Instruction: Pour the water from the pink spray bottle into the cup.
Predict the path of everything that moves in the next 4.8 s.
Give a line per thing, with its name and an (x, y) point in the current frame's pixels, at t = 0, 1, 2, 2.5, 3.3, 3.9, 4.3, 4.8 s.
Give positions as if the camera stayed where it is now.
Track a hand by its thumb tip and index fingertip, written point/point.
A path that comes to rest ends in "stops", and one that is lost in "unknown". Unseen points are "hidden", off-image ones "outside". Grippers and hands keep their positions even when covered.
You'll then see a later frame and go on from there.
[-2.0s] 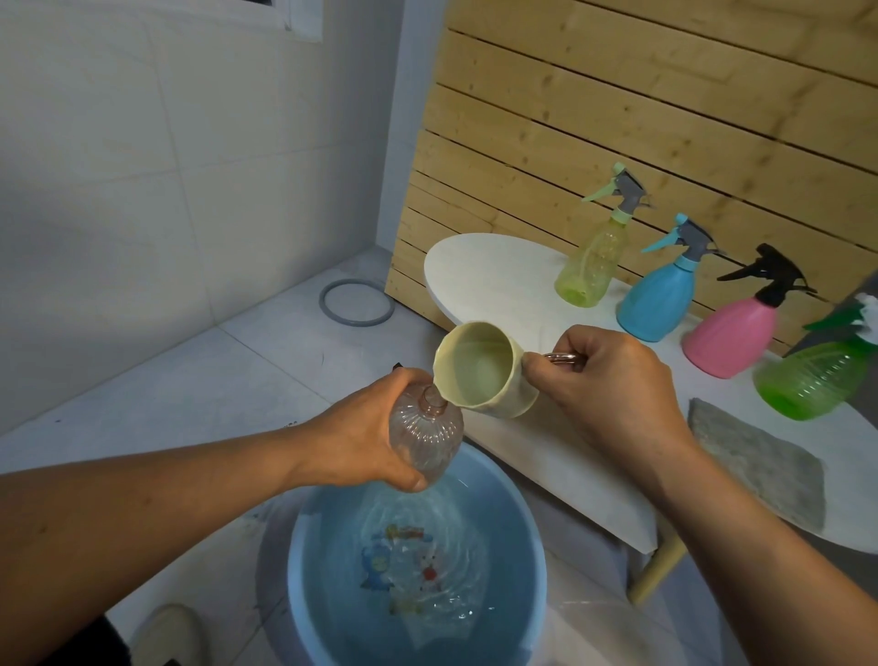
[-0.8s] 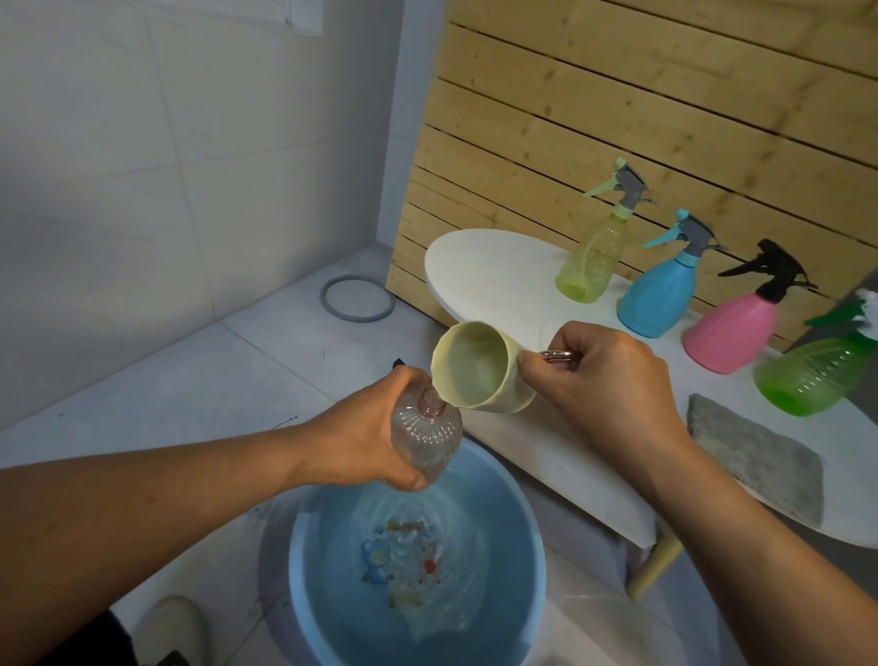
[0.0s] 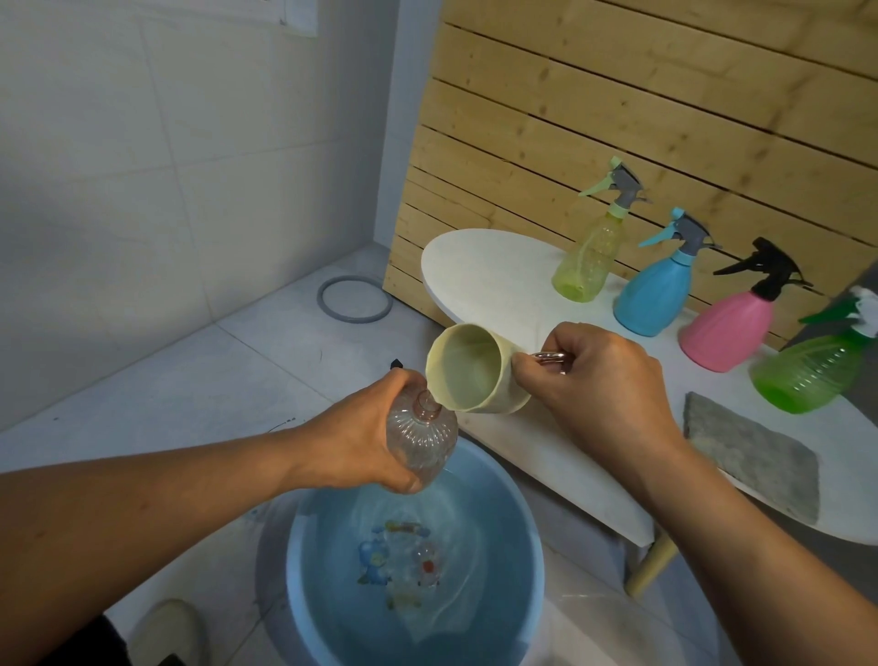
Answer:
right hand: (524, 350)/(551, 380) (520, 349)/(547, 379) (523, 354)/(543, 378) (520, 354)/(538, 375) (512, 354)/(537, 375) (511, 356)/(535, 375) (510, 356)/(536, 375) (507, 354)/(531, 369)

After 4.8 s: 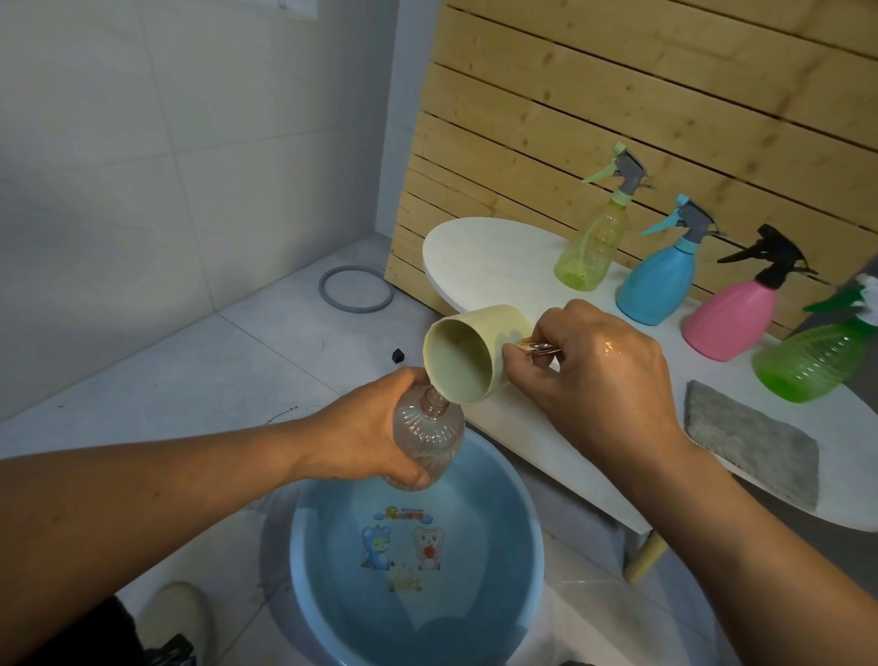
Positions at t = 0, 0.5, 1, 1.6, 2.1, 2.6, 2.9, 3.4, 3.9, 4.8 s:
pale yellow cup with metal ring handle: (473, 353) (473, 350) (471, 344) (469, 337) (478, 315) (460, 416) (447, 501) (437, 505) (448, 478) (488, 318)
clear pink ribbed spray bottle: (429, 430) (429, 429) (430, 429) (430, 425) (425, 413) (407, 451) (399, 473) (388, 477) (392, 443) (420, 402)
left hand: (431, 482)/(442, 382) (433, 481)/(442, 380) (435, 483)/(444, 377) (433, 474)/(443, 379) (431, 465)/(434, 366) (413, 504)/(414, 413) (408, 522)/(403, 437) (398, 524)/(392, 444) (399, 491)/(397, 406) (429, 452)/(431, 355)
right hand: (508, 340)/(532, 355) (508, 340)/(532, 355) (507, 340)/(532, 350) (507, 340)/(534, 348) (531, 317)/(557, 354) (493, 408)/(508, 435) (466, 489)/(473, 498) (444, 510)/(450, 505) (475, 478)/(492, 488) (537, 305)/(565, 339)

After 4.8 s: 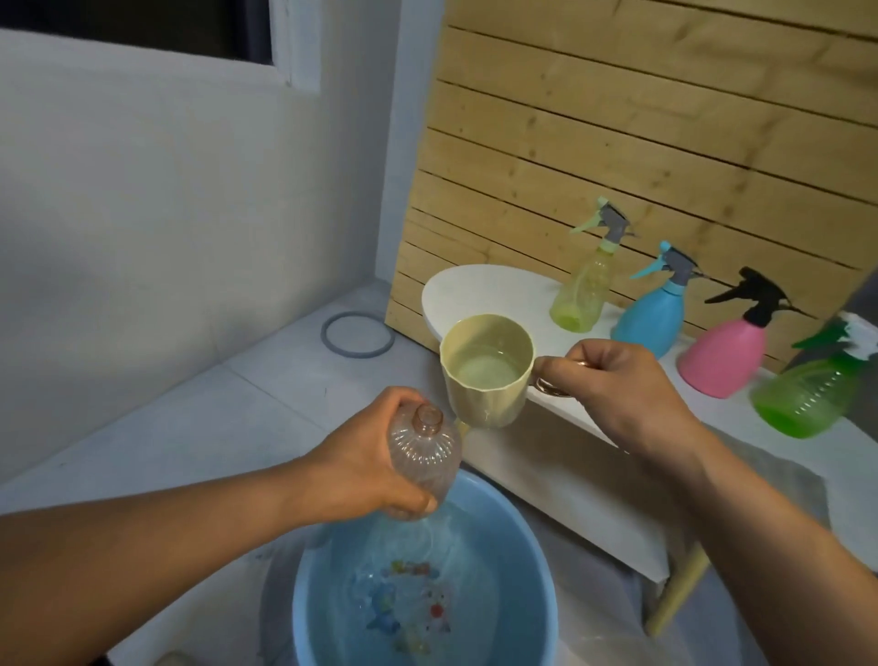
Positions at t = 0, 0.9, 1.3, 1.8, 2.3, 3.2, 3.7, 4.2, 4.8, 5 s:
pale yellow cup with metal ring handle: (487, 369) (478, 379) (468, 385) (465, 388) (464, 390) (494, 486) (502, 467) (525, 415) (487, 267) (473, 276)
clear pink ribbed spray bottle: (424, 455) (433, 459) (432, 461) (430, 462) (431, 463) (415, 456) (426, 462) (441, 456) (454, 385) (462, 390)
left hand: (435, 506)/(433, 407) (440, 511)/(440, 410) (441, 515)/(439, 412) (440, 514)/(437, 411) (439, 516)/(438, 411) (428, 511)/(423, 409) (442, 516)/(435, 411) (459, 511)/(451, 396) (479, 426)/(460, 337) (481, 435)/(470, 345)
right hand: (533, 357)/(562, 388) (533, 372)/(565, 400) (526, 375)/(558, 400) (528, 375)/(557, 399) (525, 376)/(555, 398) (513, 461)/(533, 484) (540, 506)/(528, 510) (562, 408)/(564, 428) (536, 279)/(532, 296) (521, 293)/(518, 307)

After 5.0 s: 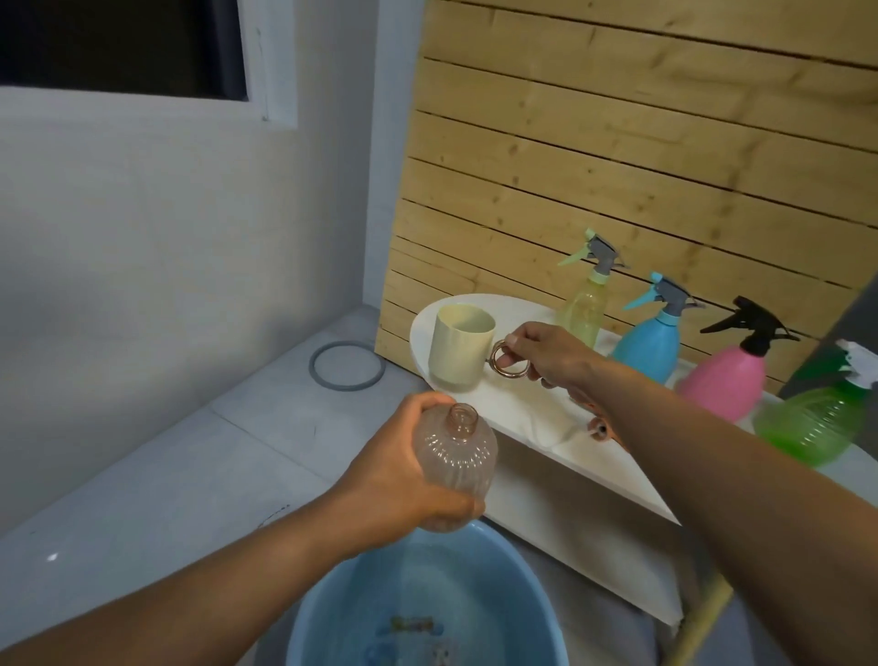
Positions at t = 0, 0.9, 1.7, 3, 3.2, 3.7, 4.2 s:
clear pink ribbed spray bottle: (456, 457) (458, 457) (472, 454) (477, 474) (469, 470) (472, 473) (481, 493)
orange trigger spray head with tube: (599, 423) hidden (586, 408) (595, 260) (575, 285) (510, 376) (503, 425)
left hand: (478, 509)/(461, 406) (484, 511)/(463, 404) (501, 500)/(469, 399) (508, 520)/(475, 423) (504, 505)/(468, 419) (499, 522)/(476, 407) (502, 540)/(489, 427)
right hand: (513, 335)/(510, 350) (493, 338)/(502, 359) (579, 417)/(600, 431) (549, 311)/(638, 250) (530, 337)/(618, 268) (486, 424)/(509, 343) (497, 460)/(483, 423)

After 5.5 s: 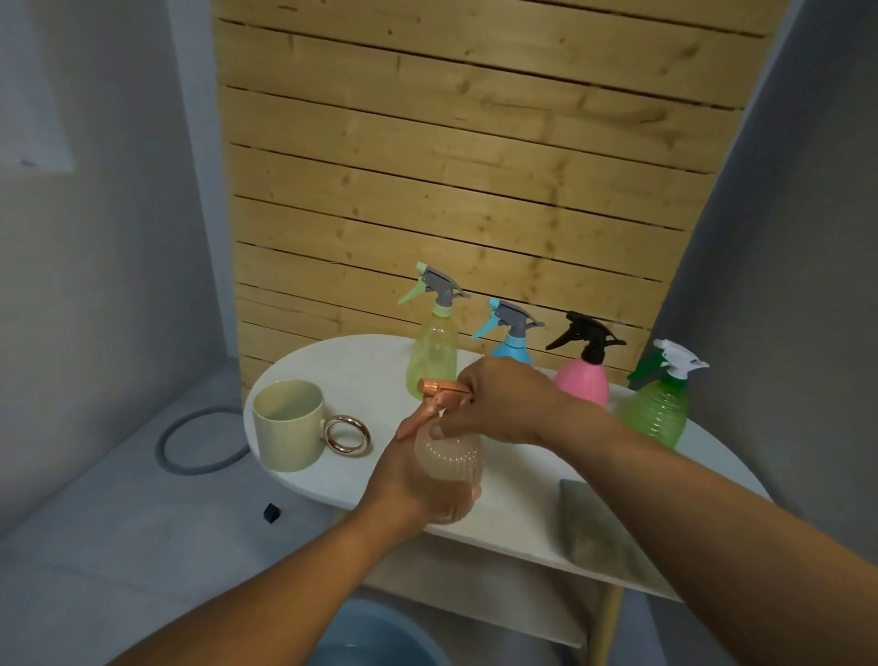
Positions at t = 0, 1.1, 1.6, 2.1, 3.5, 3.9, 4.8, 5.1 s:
clear pink ribbed spray bottle: (449, 467) (447, 468) (448, 471) (452, 478) (452, 478) (450, 477) (388, 322) (375, 331)
orange trigger spray head with tube: (444, 395) (454, 398) (454, 395) (455, 397) (453, 394) (452, 394) (379, 247) (371, 265)
left hand: (477, 479)/(466, 419) (476, 493)/(466, 426) (483, 503)/(452, 407) (459, 435)/(411, 382) (458, 482)/(412, 392) (461, 483)/(415, 400) (409, 336)/(369, 289) (394, 346)/(363, 302)
right hand: (430, 428)/(464, 413) (444, 425)/(453, 418) (433, 416)/(468, 416) (449, 420)/(448, 408) (448, 425)/(457, 413) (447, 421)/(455, 412) (488, 424)/(481, 424) (466, 438)/(464, 430)

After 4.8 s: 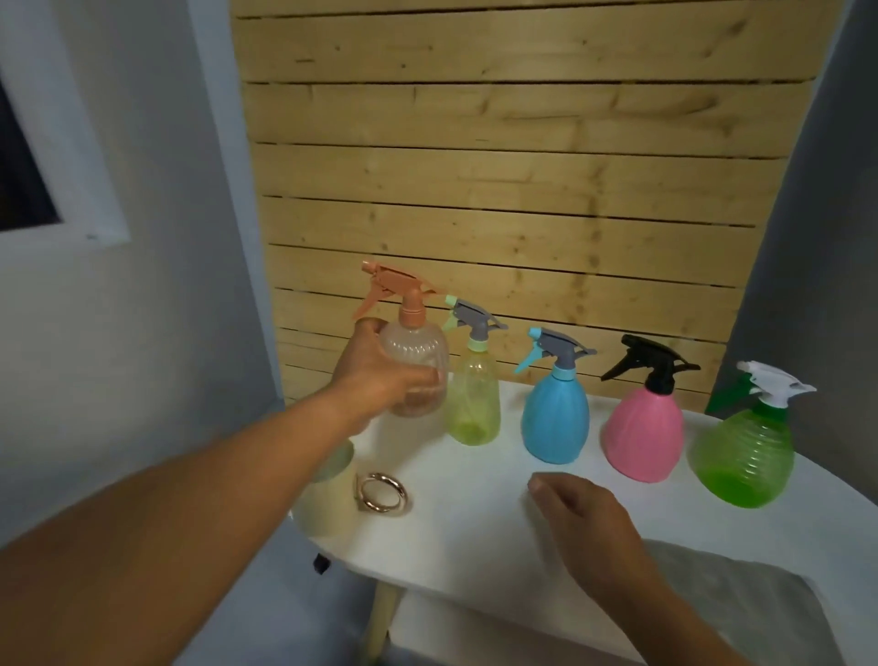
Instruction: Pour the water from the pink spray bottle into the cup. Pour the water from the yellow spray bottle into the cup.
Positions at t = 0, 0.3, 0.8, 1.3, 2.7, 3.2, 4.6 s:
clear pink ribbed spray bottle: (413, 368) (404, 377) (400, 397) stops
orange trigger spray head with tube: (401, 286) (396, 303) (393, 332) (390, 334) (393, 347) stops
yellow spray bottle with grey trigger head: (473, 393) (473, 393) (473, 393) (473, 393) (483, 382) (482, 392) outside
left hand: (440, 378)/(395, 330) (427, 387)/(393, 341) (419, 405)/(399, 361) (413, 404)/(398, 385) (469, 344)/(489, 304) (476, 319)/(480, 315) outside
right hand: (538, 476)/(531, 474) (514, 492)/(511, 480) (504, 510)/(498, 485) (501, 521)/(494, 498) (508, 501)/(499, 491) (505, 472)/(500, 464) outside/(344, 631)

